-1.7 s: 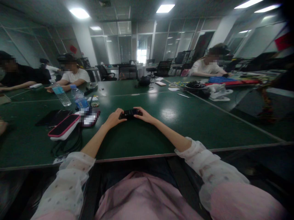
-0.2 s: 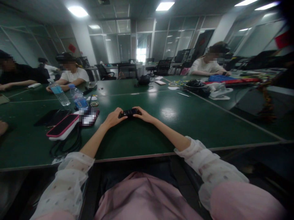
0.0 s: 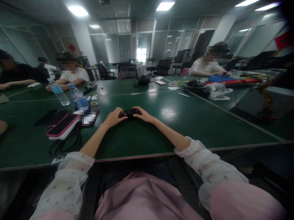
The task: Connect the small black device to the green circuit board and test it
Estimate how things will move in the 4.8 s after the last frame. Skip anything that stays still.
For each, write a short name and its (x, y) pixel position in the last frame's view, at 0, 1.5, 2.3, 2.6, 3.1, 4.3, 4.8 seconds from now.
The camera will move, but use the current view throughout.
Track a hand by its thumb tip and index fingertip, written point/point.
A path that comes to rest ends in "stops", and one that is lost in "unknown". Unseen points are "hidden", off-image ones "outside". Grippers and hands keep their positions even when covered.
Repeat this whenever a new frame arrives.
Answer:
small black phone casing: (129, 112) (128, 111) (128, 113) (128, 113) (128, 113) (119, 109) (119, 109)
left hand: (127, 117)/(123, 114) (123, 111)/(122, 113) (125, 115)/(121, 113) (126, 116)/(122, 114) (126, 116)/(122, 111) (118, 112)/(114, 108) (118, 112)/(114, 108)
right hand: (135, 116)/(133, 108) (141, 106)/(139, 106) (140, 106)/(139, 106) (140, 106)/(139, 106) (140, 106)/(139, 106) (141, 108)/(139, 105) (138, 114)/(139, 109)

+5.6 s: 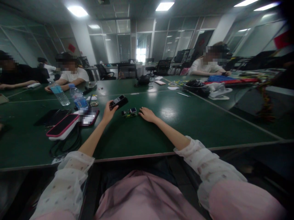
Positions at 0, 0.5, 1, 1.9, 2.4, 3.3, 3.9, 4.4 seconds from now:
small black phone casing: (119, 102) (127, 108) (129, 113) stops
left hand: (117, 106)/(113, 101) (125, 112)/(122, 105) (126, 117)/(126, 108) (126, 117)/(126, 109) (126, 118)/(123, 111) (125, 117)/(123, 113) stops

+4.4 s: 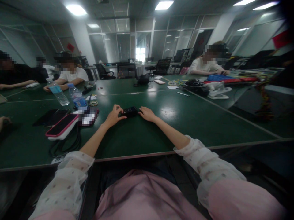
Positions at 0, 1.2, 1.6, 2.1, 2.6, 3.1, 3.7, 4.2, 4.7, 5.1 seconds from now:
small black phone casing: (129, 112) (128, 112) (128, 111) (128, 111) (127, 111) (119, 102) (118, 108) (119, 108) (119, 107) (118, 105)
left hand: (126, 118)/(123, 113) (124, 116)/(122, 113) (125, 117)/(122, 114) (125, 116)/(122, 113) (125, 115)/(121, 111) (118, 108)/(112, 102) (117, 111)/(113, 106) (118, 113)/(114, 105) (117, 111)/(113, 104) (117, 110)/(114, 103)

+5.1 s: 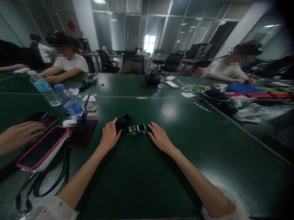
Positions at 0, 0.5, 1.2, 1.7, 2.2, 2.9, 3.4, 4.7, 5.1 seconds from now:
small black phone casing: (123, 122) (124, 121) (123, 120) (124, 121) (123, 121) (123, 122) (123, 127) (135, 136) (134, 136)
left hand: (120, 129)/(117, 118) (121, 128)/(118, 117) (121, 127)/(118, 117) (121, 128)/(118, 118) (120, 128)/(118, 118) (120, 129)/(119, 118) (121, 132)/(119, 121) (131, 143)/(131, 129) (130, 143)/(129, 128)
right hand: (149, 133)/(148, 125) (149, 132)/(149, 123) (150, 133)/(146, 130) (145, 139)/(140, 128) (143, 139)/(135, 129) (143, 141)/(137, 130) (147, 143)/(142, 134) (152, 138)/(149, 128) (148, 141)/(145, 129)

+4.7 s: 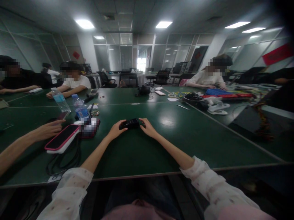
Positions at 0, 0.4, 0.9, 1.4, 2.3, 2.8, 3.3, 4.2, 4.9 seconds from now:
small black phone casing: (129, 124) (128, 124) (128, 124) (125, 121) (120, 121) (121, 121) (118, 118) (128, 124) (128, 124)
left hand: (126, 129)/(126, 120) (126, 129)/(124, 120) (125, 129)/(124, 121) (123, 127)/(121, 119) (120, 126)/(116, 120) (119, 125)/(117, 122) (117, 122)/(112, 115) (124, 128)/(124, 121) (124, 128)/(123, 125)
right hand: (141, 125)/(139, 119) (139, 128)/(136, 120) (139, 129)/(137, 121) (139, 129)/(137, 123) stops

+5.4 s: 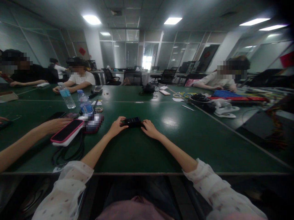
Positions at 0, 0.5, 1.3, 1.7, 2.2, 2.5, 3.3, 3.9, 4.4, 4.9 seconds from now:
small black phone casing: (131, 123) (131, 123) (125, 112) (120, 116) (121, 117) (122, 117) (126, 114) (132, 122) stops
left hand: (128, 127)/(126, 118) (128, 127)/(126, 118) (122, 118)/(119, 113) (119, 120)/(114, 115) (120, 122)/(116, 117) (120, 122)/(116, 116) (124, 119)/(121, 113) (129, 127)/(128, 120) stops
right hand: (142, 128)/(141, 124) (142, 128)/(141, 124) (142, 128)/(141, 124) (142, 128)/(141, 125) (142, 128)/(141, 125) (142, 128)/(141, 125) (142, 128)/(141, 125) (142, 127)/(142, 124) (143, 127)/(141, 117) (143, 127)/(141, 116)

